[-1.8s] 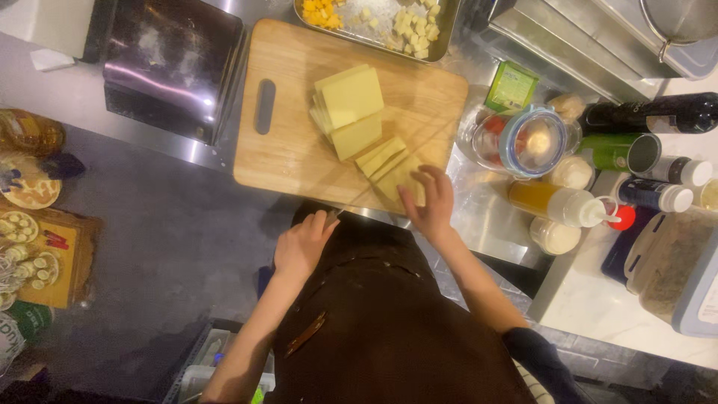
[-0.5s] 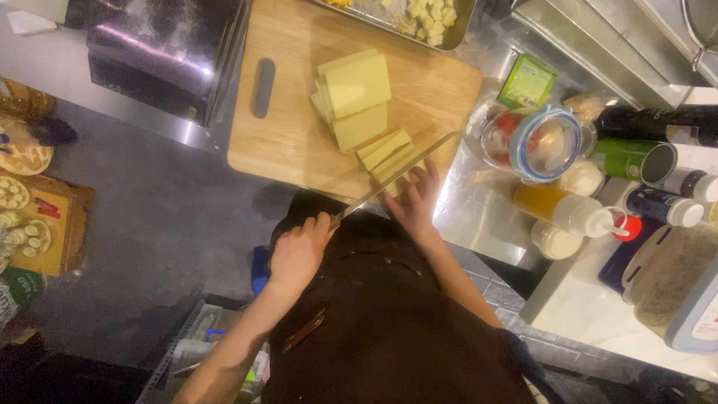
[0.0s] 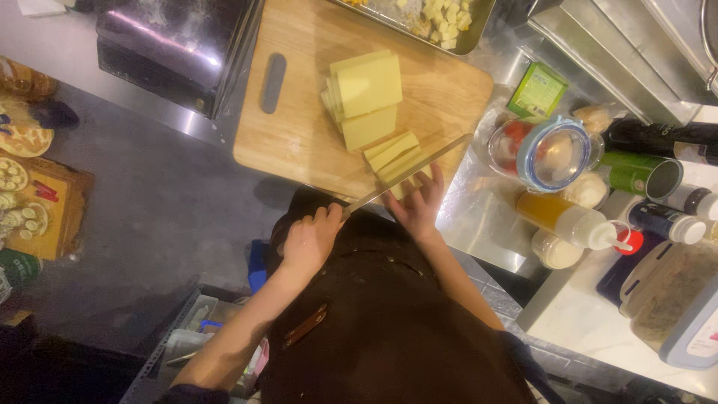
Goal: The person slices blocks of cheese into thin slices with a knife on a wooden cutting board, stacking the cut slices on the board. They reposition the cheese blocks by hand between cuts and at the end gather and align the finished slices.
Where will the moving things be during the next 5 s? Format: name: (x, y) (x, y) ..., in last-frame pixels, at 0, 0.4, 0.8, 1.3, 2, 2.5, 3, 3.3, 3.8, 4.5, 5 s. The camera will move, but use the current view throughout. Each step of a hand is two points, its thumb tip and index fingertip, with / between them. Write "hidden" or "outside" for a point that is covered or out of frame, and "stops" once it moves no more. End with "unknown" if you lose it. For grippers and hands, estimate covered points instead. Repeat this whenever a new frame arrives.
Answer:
long kitchen knife: (388, 185) (391, 183) (391, 183) (391, 181) (385, 178) (383, 172) (383, 172) (382, 174) (388, 167) (369, 193) (348, 209)
left hand: (343, 220)/(330, 216) (341, 220)/(332, 210) (338, 218)/(335, 199) (327, 215)/(333, 197) (341, 210)/(333, 192) (342, 204)/(330, 193) (341, 208)/(329, 199) (342, 208)/(329, 199) (342, 204)/(332, 213) (327, 229)/(312, 222) (309, 248)/(294, 241)
right hand: (386, 189)/(403, 175) (384, 189)/(403, 176) (447, 146)/(462, 130) (439, 96)/(452, 59) (429, 149)/(450, 127) (381, 191)/(394, 181) stops

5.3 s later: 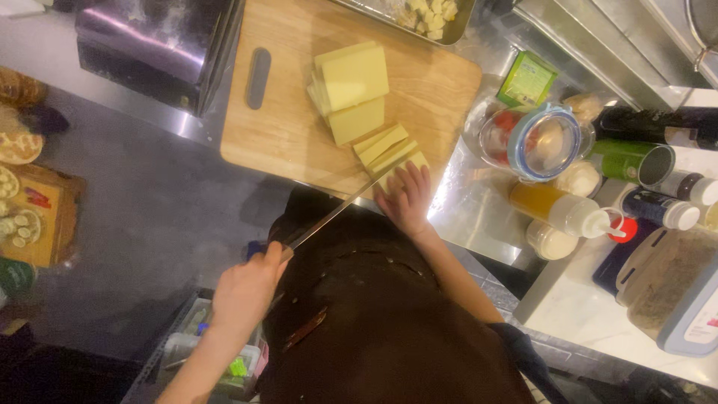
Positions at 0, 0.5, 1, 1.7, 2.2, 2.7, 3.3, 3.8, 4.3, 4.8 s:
long kitchen knife: (330, 215) (288, 243) (368, 194) (373, 191) (375, 190) (377, 189) (376, 187) (377, 187) (372, 183) (370, 183)
left hand: (285, 263)/(271, 255) (235, 304)/(220, 294) (325, 234)/(310, 227) (329, 228)/(315, 224) (331, 231)/(317, 226) (331, 230)/(318, 222) (328, 227)/(319, 218) (330, 231)/(320, 220) (326, 223)/(317, 213) (323, 219)/(314, 206)
right hand: (375, 186)/(389, 174) (375, 186)/(390, 174) (376, 187)/(396, 171) (378, 187)/(392, 171) (378, 188)/(395, 173) (380, 187)/(395, 171) (428, 81)/(441, 45) (426, 84)/(435, 44) (434, 90)/(439, 56) (371, 186)/(394, 173)

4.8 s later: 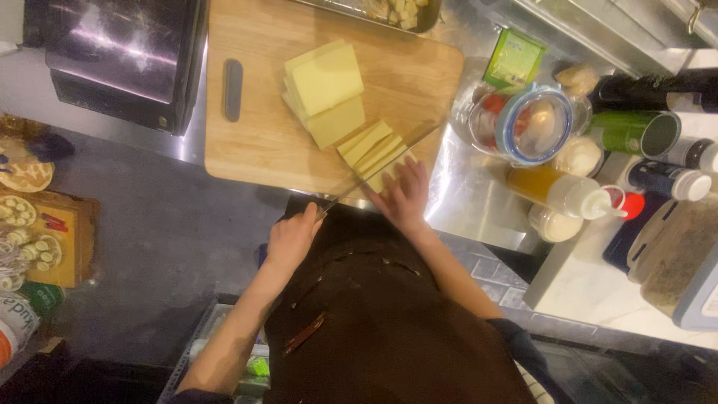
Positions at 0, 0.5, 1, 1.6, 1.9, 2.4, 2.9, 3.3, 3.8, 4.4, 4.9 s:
left hand: (322, 221)/(311, 209) (319, 221)/(307, 214) (324, 216)/(313, 207) (325, 222)/(311, 213) (327, 235)/(313, 227) (327, 235)/(312, 231) (325, 235)/(311, 230) (326, 236)/(314, 231) (324, 237)/(314, 226) (326, 235)/(314, 228) (323, 226)/(312, 219)
right hand: (364, 184)/(385, 169) (362, 179)/(383, 168) (363, 182)/(386, 170) (376, 190)/(392, 161) (383, 190)/(402, 168) (373, 189)/(393, 167) (373, 188)/(393, 168) (387, 189)/(405, 169) (411, 84)/(417, 43) (409, 84)/(413, 44) (418, 146)/(435, 131)

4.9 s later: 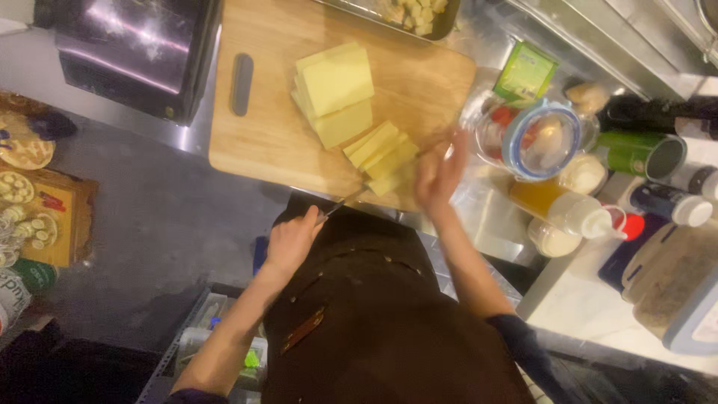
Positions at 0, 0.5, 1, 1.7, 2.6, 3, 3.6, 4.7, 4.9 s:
long kitchen knife: (368, 186) (364, 179) (367, 190) (355, 188) (336, 215) (334, 215) (314, 228) (314, 222) (325, 230)
left hand: (322, 224)/(312, 216) (322, 218)/(315, 216) (325, 224)/(313, 216) (320, 227)/(306, 224) (299, 259)/(283, 259) (294, 258)/(280, 251) (273, 272)/(261, 265) (277, 265)/(262, 265) (281, 278)/(268, 272)
right hand: (423, 152)/(442, 138) (372, 196)/(379, 185) (378, 195)/(380, 185) (374, 190)/(381, 177) (392, 187)/(393, 174) (374, 190)/(386, 172) (375, 186)/(389, 171) (385, 193)/(395, 181) (385, 194)/(395, 185)

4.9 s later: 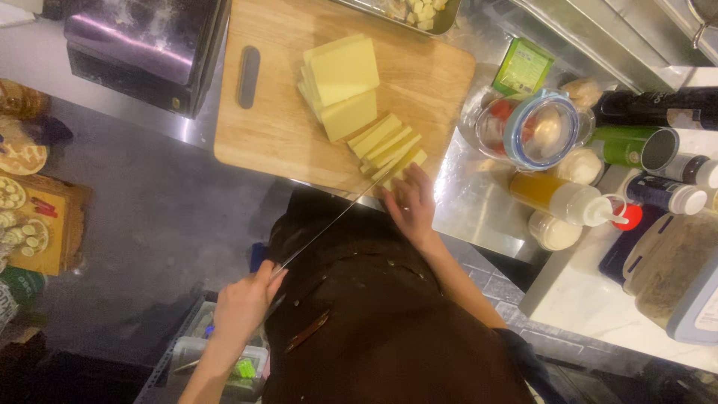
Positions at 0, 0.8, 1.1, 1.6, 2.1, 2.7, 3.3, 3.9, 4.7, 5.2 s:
long kitchen knife: (328, 227) (329, 222) (344, 208) (343, 209) (347, 212) (344, 214) (342, 217) (370, 201) (390, 189) (389, 189)
left hand: (284, 275)/(270, 270) (290, 271)/(276, 266) (307, 254)/(293, 250) (305, 257)/(291, 250) (316, 255)/(302, 253) (309, 258)/(295, 254) (306, 262)/(291, 261) (334, 242)/(320, 242) (350, 232)/(335, 230) (352, 232)/(336, 232)
right hand: (387, 192)/(397, 181) (385, 189)/(395, 179) (383, 188)/(393, 177) (384, 188)/(392, 177) (396, 185)/(412, 170) (393, 184)/(412, 164) (396, 180)/(403, 165) (409, 172)/(429, 149) (410, 173)/(425, 156) (411, 174)/(425, 156)

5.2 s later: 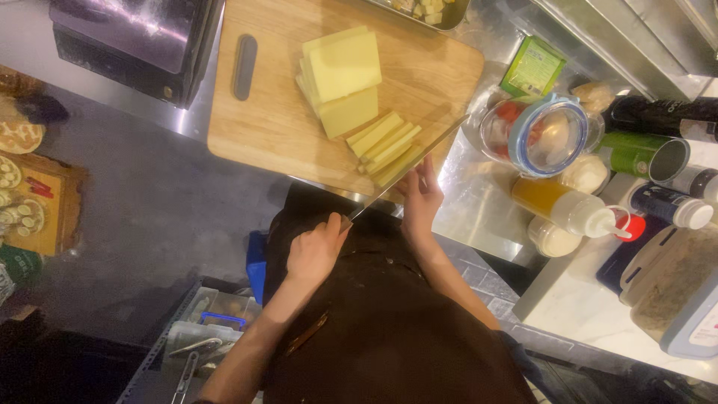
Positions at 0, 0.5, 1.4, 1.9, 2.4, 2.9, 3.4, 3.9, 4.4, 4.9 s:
long kitchen knife: (388, 187) (389, 186) (388, 182) (387, 182) (387, 182) (385, 181) (382, 178) (376, 177) stops
left hand: (348, 230)/(332, 229) (345, 228)/(333, 224) (345, 227)/(332, 222) (345, 228)/(334, 222) (344, 229)/(333, 222) (342, 224)/(331, 217) (339, 220)/(329, 211) (339, 214)/(328, 205) stops
right hand: (411, 172)/(426, 154) (411, 172)/(427, 154) (458, 91)/(493, 61) (443, 73)/(465, 37) (438, 71)/(459, 29) (432, 68)/(452, 24) (428, 72)/(445, 26) (415, 164)/(432, 141) (370, 188)/(379, 174) (371, 186)/(379, 175)

